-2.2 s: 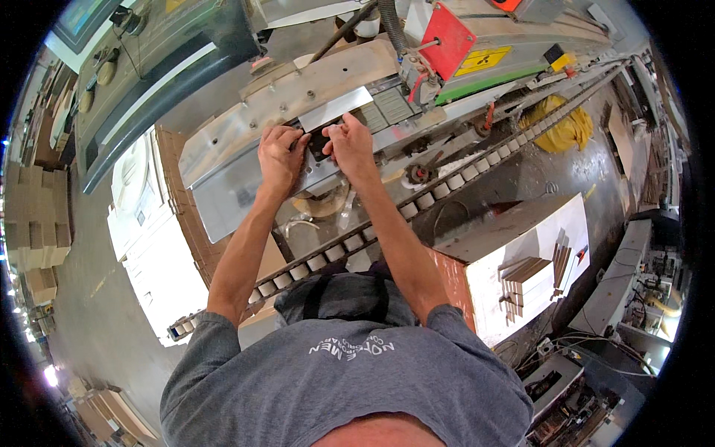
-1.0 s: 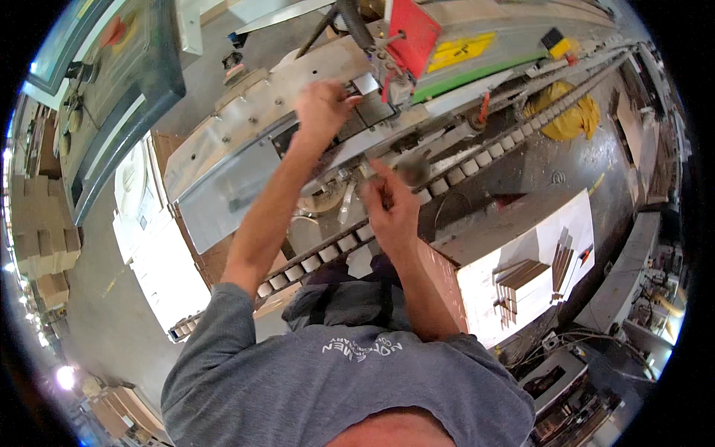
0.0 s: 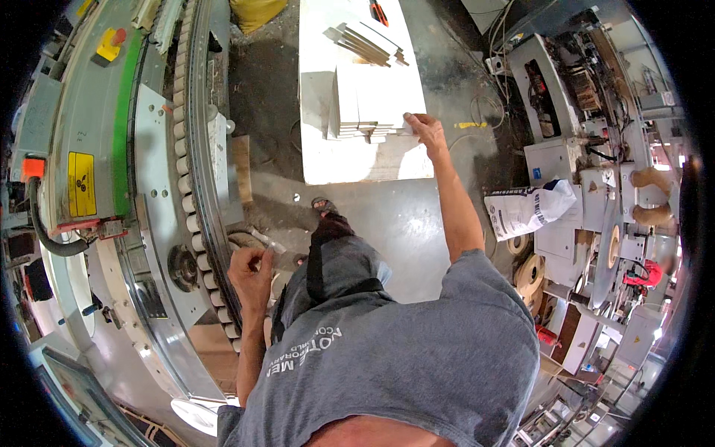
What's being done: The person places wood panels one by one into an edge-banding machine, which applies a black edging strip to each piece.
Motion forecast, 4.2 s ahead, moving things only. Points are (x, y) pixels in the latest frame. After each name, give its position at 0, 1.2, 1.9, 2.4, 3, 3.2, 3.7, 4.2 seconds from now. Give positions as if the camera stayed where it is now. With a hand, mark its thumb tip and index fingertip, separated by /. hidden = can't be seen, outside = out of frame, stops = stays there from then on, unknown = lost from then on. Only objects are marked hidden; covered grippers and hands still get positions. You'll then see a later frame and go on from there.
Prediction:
narrow white wood panel: (407, 101) (156, 286) (139, 290) (135, 273) (129, 244) (123, 231) hidden hidden
left hand: (270, 253)/(264, 256) (177, 303)/(160, 302) (158, 312)/(148, 315) (151, 295)/(152, 298) (135, 246)/(138, 254) (131, 233)/(131, 248) (152, 317)/(155, 323) (273, 258)/(270, 259)
right hand: (406, 116)/(412, 121) (192, 304)/(181, 293) (156, 299)/(151, 285) (149, 285)/(149, 278) (146, 261)/(139, 245) (169, 272)/(156, 257) (243, 256)/(228, 245) (410, 115)/(421, 114)

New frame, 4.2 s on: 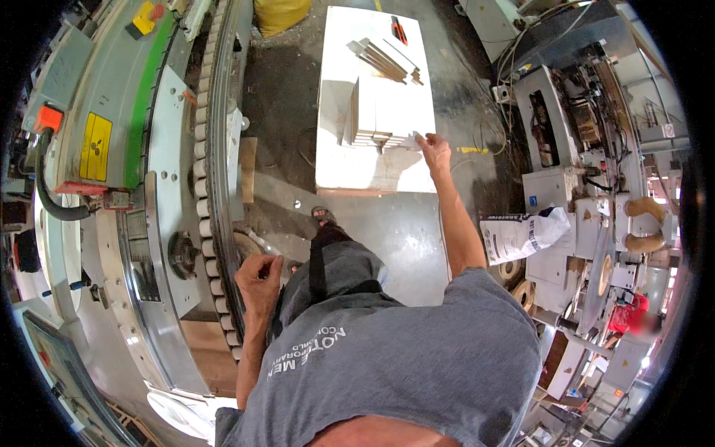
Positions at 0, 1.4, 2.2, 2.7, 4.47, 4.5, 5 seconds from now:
narrow white wood panel: (417, 121) (206, 232) (133, 274) (135, 276) hidden hidden hidden
left hand: (279, 259)/(275, 260) (223, 260)/(205, 256) (145, 287)/(143, 292) (148, 300)/(143, 303) (151, 286)/(155, 293) (161, 291)/(165, 299) (265, 258)/(262, 260)
right hand: (417, 136)/(427, 137) (227, 264)/(223, 251) (148, 286)/(149, 285) (148, 285)/(153, 287) (247, 257)/(232, 245) (252, 252)/(238, 239) (412, 147)/(423, 144)

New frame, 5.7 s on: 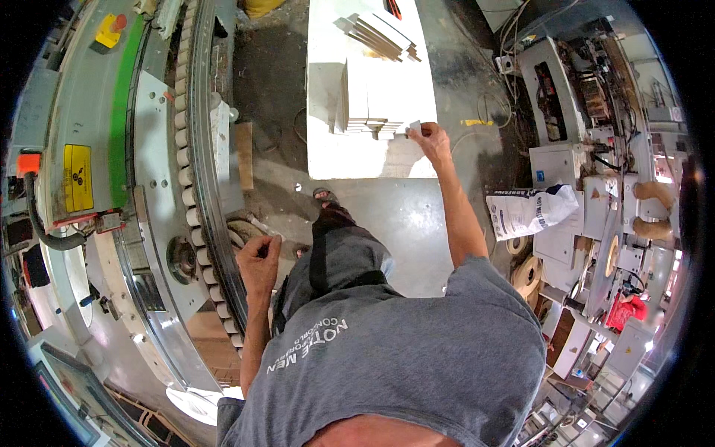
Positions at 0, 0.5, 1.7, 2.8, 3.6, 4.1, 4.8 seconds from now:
narrow white wood panel: (414, 106) (443, 125) (141, 282) (126, 242) hidden hidden hidden
narrow white wood panel: hidden hidden hidden hidden hidden (395, 90) (281, 158)
left hand: (277, 237)/(274, 240) (281, 241)/(277, 239) (151, 298)/(144, 302) (138, 256)/(139, 260) (167, 307)/(168, 312) (253, 260)/(249, 263) (245, 242)/(220, 233)
right hand: (408, 133)/(422, 126) (437, 148)/(439, 142) (157, 291)/(150, 274) (136, 247)/(132, 233) (226, 267)/(207, 255) (405, 110)/(415, 110) (283, 197)/(287, 193)

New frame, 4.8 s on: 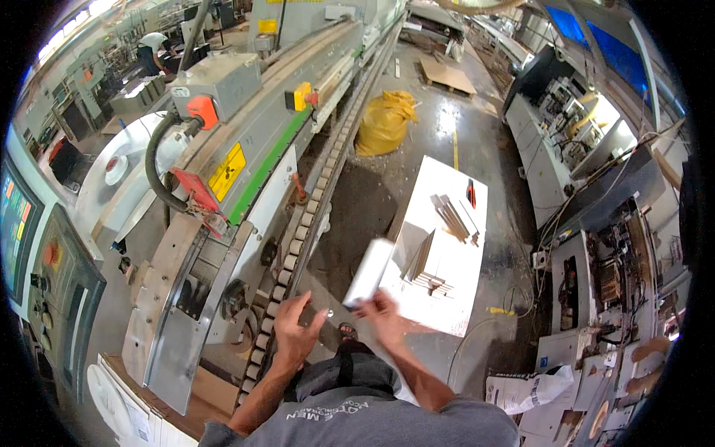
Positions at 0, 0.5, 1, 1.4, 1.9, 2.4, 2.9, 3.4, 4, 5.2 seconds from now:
narrow white wood panel: (370, 274) (204, 294) (187, 276) (185, 280) (192, 267) (207, 237) hidden hidden hidden hidden
narrow white wood panel: hidden hidden hidden hidden hidden hidden hidden (453, 264) (455, 273) (194, 270)
left hand: (324, 312)/(309, 296) (208, 315)/(191, 302) (190, 294)/(183, 293) (184, 306)/(175, 303) (188, 293)/(186, 301) (211, 245)/(206, 254) (185, 309)/(183, 314) (312, 341)/(308, 340) (322, 337)/(317, 336) (195, 292)/(191, 284)
right hand: (359, 301)/(360, 300) (229, 338)/(221, 320) (194, 295)/(193, 289) (193, 297)/(196, 300) (197, 285)/(197, 287) (213, 258)/(214, 238) (284, 319)/(274, 305) (451, 300)/(464, 292) (441, 292)/(453, 285) (210, 305)/(206, 291)

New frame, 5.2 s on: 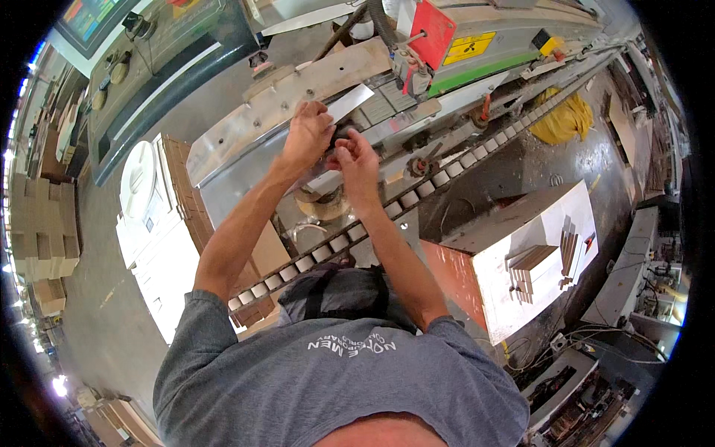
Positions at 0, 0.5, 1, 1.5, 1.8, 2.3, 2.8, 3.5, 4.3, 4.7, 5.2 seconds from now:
narrow white wood panel: (344, 105) (340, 104) (347, 100) (373, 88) hidden hidden hidden hidden hidden hidden hidden
narrow white wood panel: hidden hidden hidden hidden hidden hidden (536, 280) (535, 290) (456, 206) (415, 178) (346, 139)
left hand: (331, 127)/(333, 117) (317, 129)/(310, 121) (326, 120)/(316, 124) (377, 95)/(365, 99) (371, 109)/(352, 108) (392, 221)/(390, 220) (431, 242)/(426, 237) (429, 244)/(424, 241) (452, 241)/(450, 219) (408, 206)/(406, 188) (337, 164)/(329, 142)
right hand: (339, 149)/(344, 133) (335, 129)/(342, 113) (343, 122)/(348, 109) (379, 114)/(385, 99) (391, 182)/(394, 162) (526, 278)/(534, 274) (529, 287)/(525, 291) (530, 301)/(527, 298) (433, 234)/(444, 226) (402, 221)/(412, 203) (394, 214)/(399, 198)

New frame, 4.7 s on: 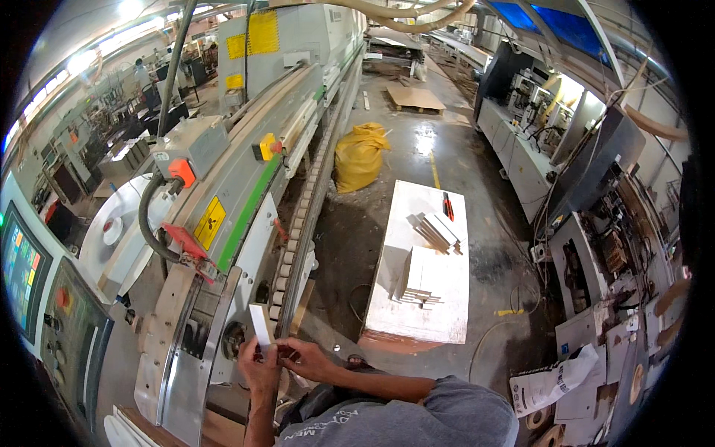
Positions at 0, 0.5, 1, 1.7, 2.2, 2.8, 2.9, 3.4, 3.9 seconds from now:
narrow white wood panel: (261, 329) (213, 339) (191, 325) (188, 324) (200, 298) hidden hidden hidden hidden
left hand: (274, 348)/(263, 339) (221, 358)/(205, 349) (196, 342)/(188, 336) (189, 346)/(184, 344) (203, 316)/(199, 319) (204, 296)/(194, 306) (208, 293)/(198, 301) (177, 349)/(178, 352) (407, 399)/(367, 367)
right hand: (282, 359)/(277, 343) (278, 359)/(272, 347) (212, 354)/(207, 344) (195, 336)/(197, 340) (206, 310)/(207, 300) (238, 375)/(227, 366) (246, 373)/(236, 363) (383, 375)/(377, 363) (408, 390)/(403, 383)

